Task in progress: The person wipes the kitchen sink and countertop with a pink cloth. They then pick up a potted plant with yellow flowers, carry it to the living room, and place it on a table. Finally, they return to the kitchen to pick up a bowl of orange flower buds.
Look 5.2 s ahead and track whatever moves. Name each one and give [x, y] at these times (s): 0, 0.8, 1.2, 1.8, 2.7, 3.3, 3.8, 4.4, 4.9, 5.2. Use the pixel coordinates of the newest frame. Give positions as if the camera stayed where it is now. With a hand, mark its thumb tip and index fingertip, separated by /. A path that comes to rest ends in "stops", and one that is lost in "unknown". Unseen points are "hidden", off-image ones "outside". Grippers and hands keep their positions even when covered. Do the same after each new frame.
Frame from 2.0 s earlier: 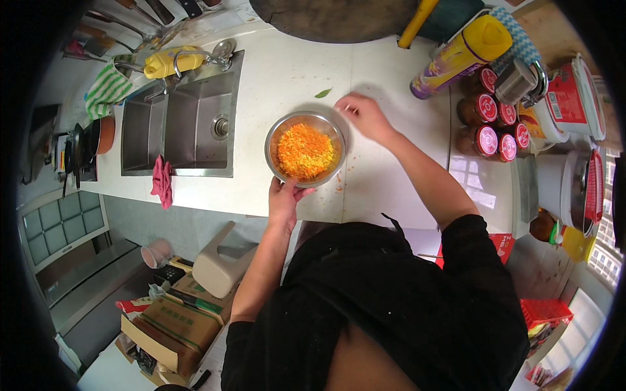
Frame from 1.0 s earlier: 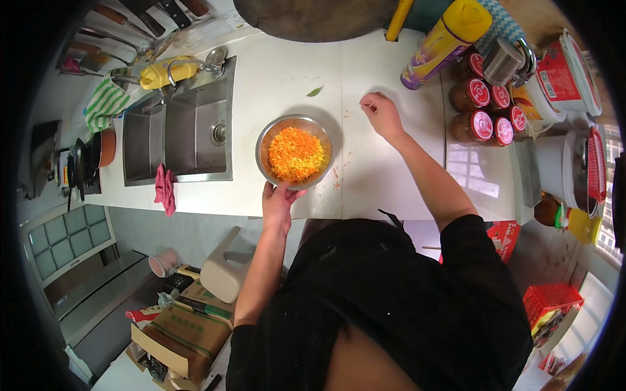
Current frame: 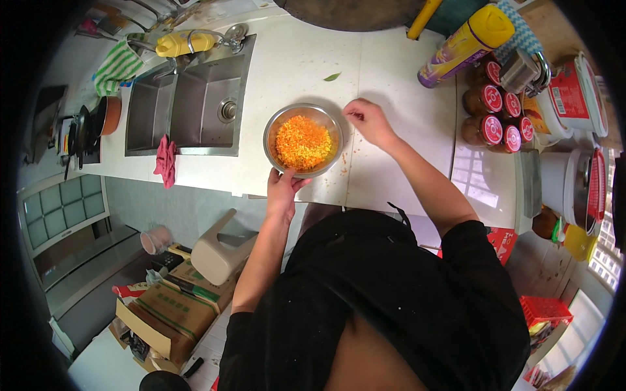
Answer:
steel bowl of orange flower buds: [303, 140] [284, 148] [292, 141] [286, 146] [294, 143] [295, 144] [293, 148] [295, 147] [297, 145] [290, 146]
left hand: [292, 168]/[289, 161] [277, 175]/[275, 170] [283, 169]/[281, 164] [279, 174]/[278, 170] [286, 171]/[285, 167] [287, 172]/[285, 167] [285, 176]/[283, 171] [287, 175]/[285, 170] [289, 173]/[287, 169] [284, 175]/[283, 169]
right hand: [348, 116]/[347, 114] [358, 84]/[357, 84] [330, 112]/[328, 110] [353, 119]/[353, 117] [367, 99]/[368, 96] [353, 118]/[352, 118] [347, 117]/[347, 117] [351, 112]/[346, 113] [353, 106]/[348, 107] [357, 133]/[359, 131]

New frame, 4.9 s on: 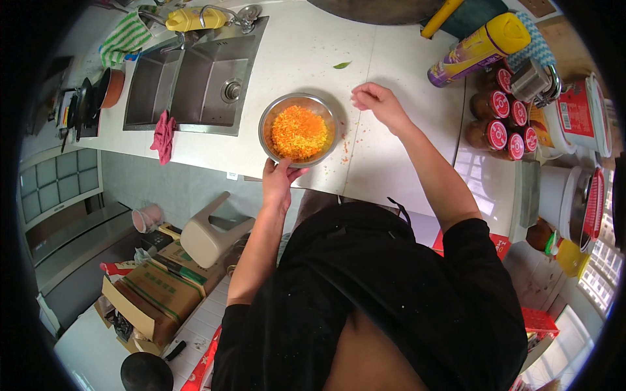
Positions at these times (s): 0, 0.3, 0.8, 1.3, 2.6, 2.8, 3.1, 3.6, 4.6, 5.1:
steel bowl of orange flower buds: [298, 130] [292, 130] [297, 131] [296, 132] [296, 136] [302, 139] [296, 141] [296, 146] [274, 154] [271, 158]
left hand: [287, 157]/[286, 153] [282, 159]/[281, 153] [285, 158]/[284, 153] [285, 159]/[284, 154] [286, 163]/[284, 157] [290, 165]/[287, 160] [286, 169]/[285, 164] [281, 172]/[280, 165] [261, 180]/[262, 173] [260, 184]/[259, 176]
right hand: [359, 96]/[354, 96] [360, 124]/[362, 122] [346, 113]/[347, 111] [367, 89]/[369, 89] [364, 130]/[365, 128] [339, 136]/[336, 132] [372, 142]/[373, 140] [349, 147]/[350, 145] [329, 169]/[329, 165] [365, 141]/[367, 139]

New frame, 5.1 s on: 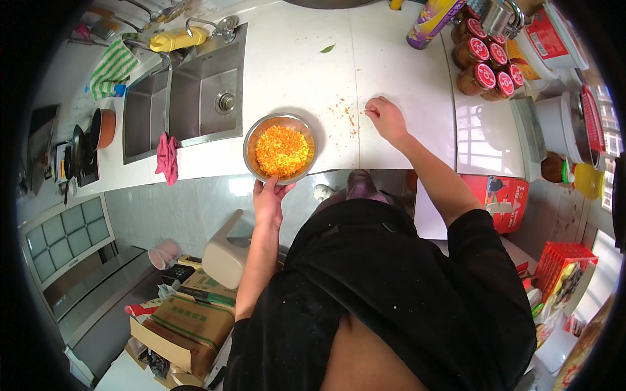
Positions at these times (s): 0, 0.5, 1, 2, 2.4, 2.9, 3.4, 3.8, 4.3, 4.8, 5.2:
steel bowl of orange flower buds: [280, 149] [281, 149] [287, 147] [294, 144] [289, 146] stops
right hand: [367, 113]/[368, 111] [363, 112]/[364, 112] [322, 135]/[320, 132] [340, 124]/[338, 121] [362, 124]/[360, 122] [362, 127]/[362, 127] [350, 130]/[349, 126] [356, 134]/[358, 130] [352, 127]/[353, 126] [327, 131]/[327, 128] [362, 131]/[361, 129]

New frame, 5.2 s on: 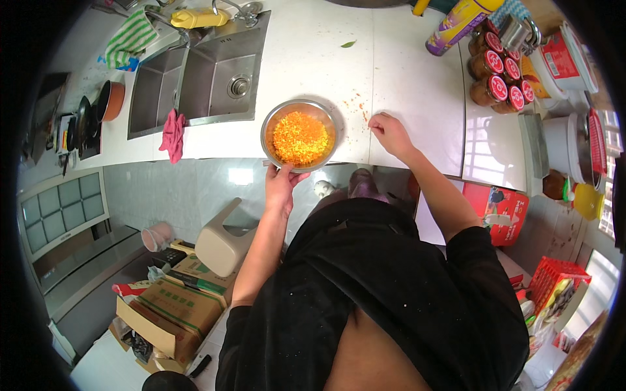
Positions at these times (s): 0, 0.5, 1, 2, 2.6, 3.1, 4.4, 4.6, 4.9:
steel bowl of orange flower buds: [299, 136] [298, 137] [296, 137] [295, 140] [291, 140] [293, 140] [286, 142] stops
left hand: [290, 163]/[287, 155] [288, 164]/[287, 157] [287, 165]/[285, 159] [284, 167]/[282, 161] [282, 167]/[279, 161] [283, 167]/[281, 162] [277, 169]/[276, 165] stops
right hand: [375, 128]/[374, 126] [366, 125]/[366, 124] [357, 134]/[357, 133] [340, 128]/[340, 125] [357, 142]/[358, 140] [339, 136]/[337, 133] [346, 125]/[347, 125] [336, 121]/[337, 119] [321, 132]/[320, 128]

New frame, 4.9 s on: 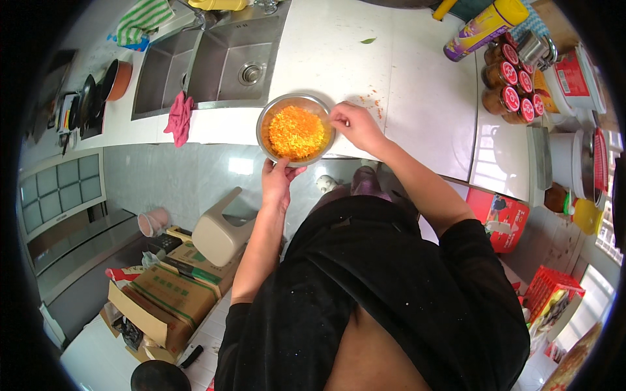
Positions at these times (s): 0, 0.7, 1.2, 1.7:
right hand: [335, 124]/[334, 120] [336, 130]/[335, 128] [355, 106]/[354, 105] [352, 101]/[353, 101]

